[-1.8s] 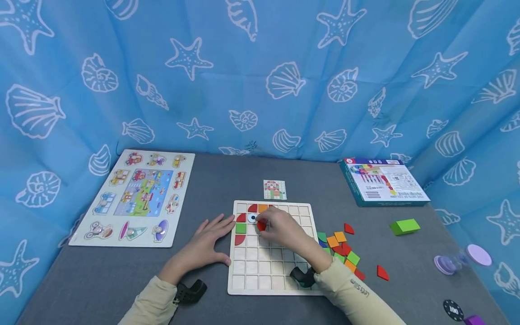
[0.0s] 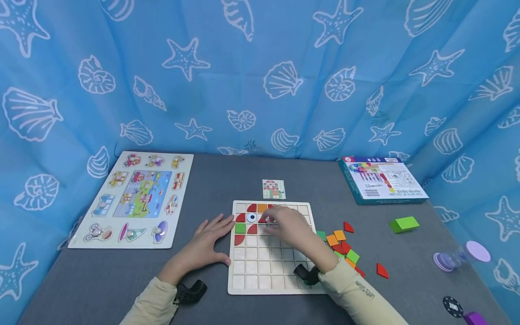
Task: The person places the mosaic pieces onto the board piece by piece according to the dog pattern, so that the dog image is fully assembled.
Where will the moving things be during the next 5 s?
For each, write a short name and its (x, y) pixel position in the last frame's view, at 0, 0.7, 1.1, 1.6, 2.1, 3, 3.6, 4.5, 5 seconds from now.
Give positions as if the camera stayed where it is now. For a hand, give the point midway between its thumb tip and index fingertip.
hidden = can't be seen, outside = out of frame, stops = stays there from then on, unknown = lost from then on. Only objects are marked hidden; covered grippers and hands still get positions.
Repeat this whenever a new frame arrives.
red quarter-circle tile: (348, 227) (348, 227) (348, 227) (349, 226) (345, 226) (344, 225) (333, 223) (252, 240) (252, 239)
right hand: (268, 226) (351, 231) (349, 235) (355, 228) (348, 229) (349, 228) (335, 225) (255, 242) (265, 236)

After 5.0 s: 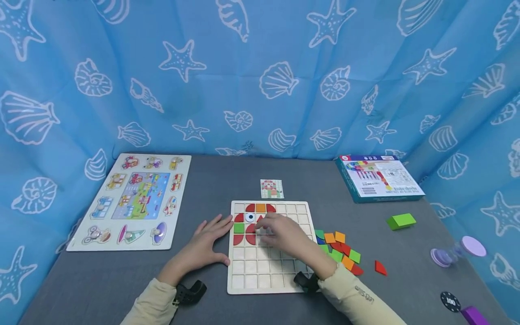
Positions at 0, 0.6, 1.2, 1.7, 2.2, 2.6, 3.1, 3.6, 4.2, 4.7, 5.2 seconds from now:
red quarter-circle tile: (345, 249) (345, 249) (345, 249) (345, 249) (346, 249) (351, 243) (354, 239) (353, 234) (278, 225) (273, 227) (272, 229)
right hand: (264, 235) (334, 235) (335, 237) (346, 235) (350, 244) (352, 247) (354, 243) (354, 237) (279, 227) (274, 229) (333, 233)

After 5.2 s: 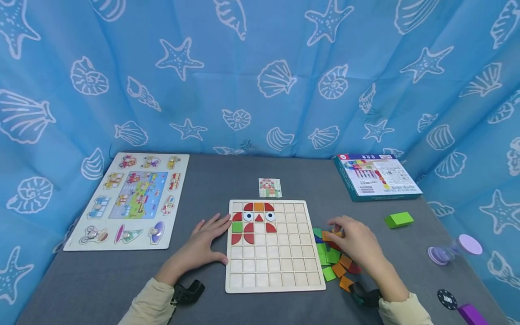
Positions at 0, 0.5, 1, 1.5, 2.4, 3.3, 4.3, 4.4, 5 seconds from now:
red quarter-circle tile: (335, 246) (334, 244) (333, 245) (304, 238) (271, 238) stops
orange square tile: (327, 236) (327, 236) (327, 236) (327, 236) (327, 236) (327, 236) (267, 237) (263, 237) (261, 238)
right hand: (331, 232) (340, 247) (339, 248) (307, 240) (274, 240) (332, 237) (270, 238) (265, 239) (264, 239)

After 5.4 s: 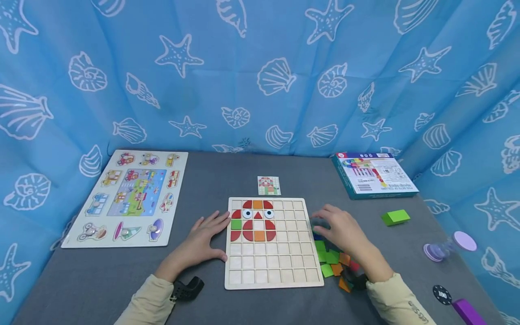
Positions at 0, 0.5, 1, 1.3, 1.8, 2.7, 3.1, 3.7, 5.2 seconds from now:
green square tile: (331, 257) (331, 257) (331, 257) (321, 248) (264, 247) stops
green square tile: (320, 246) (320, 246) (320, 246) (320, 246) (320, 246) (320, 246) (320, 246) (321, 245) (261, 261)
right hand: (317, 225) (339, 247) (333, 259) (323, 252) (269, 250) (273, 246) (322, 246) (324, 249) (292, 251)

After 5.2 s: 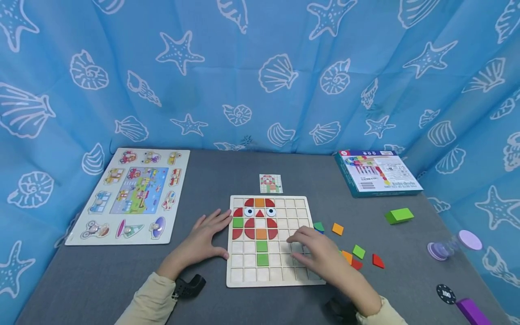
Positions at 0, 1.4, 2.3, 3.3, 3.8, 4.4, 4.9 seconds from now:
green square tile: hidden (334, 243) (265, 273) stops
orange square tile: (337, 229) (337, 229) (337, 229) (337, 229) (336, 228) (278, 245) (274, 246)
right hand: (294, 250) (339, 247) (270, 276) (333, 229) (338, 230) (280, 246) (276, 247)

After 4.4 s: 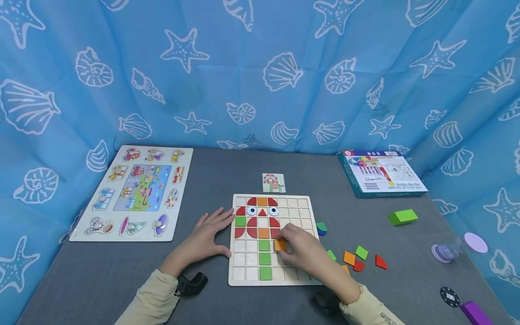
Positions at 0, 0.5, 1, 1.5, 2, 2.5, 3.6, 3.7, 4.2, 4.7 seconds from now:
orange square tile: (349, 258) (349, 258) (349, 258) (349, 257) (350, 255) (294, 253) (278, 259) stops
orange square tile: (345, 269) (345, 269) (345, 269) (345, 269) (345, 269) hidden hidden hidden (343, 271) (315, 252)
right hand: (283, 245) (279, 247) (301, 244) (347, 260) (350, 257) (296, 254) (320, 256) (331, 261) (345, 275) (317, 256)

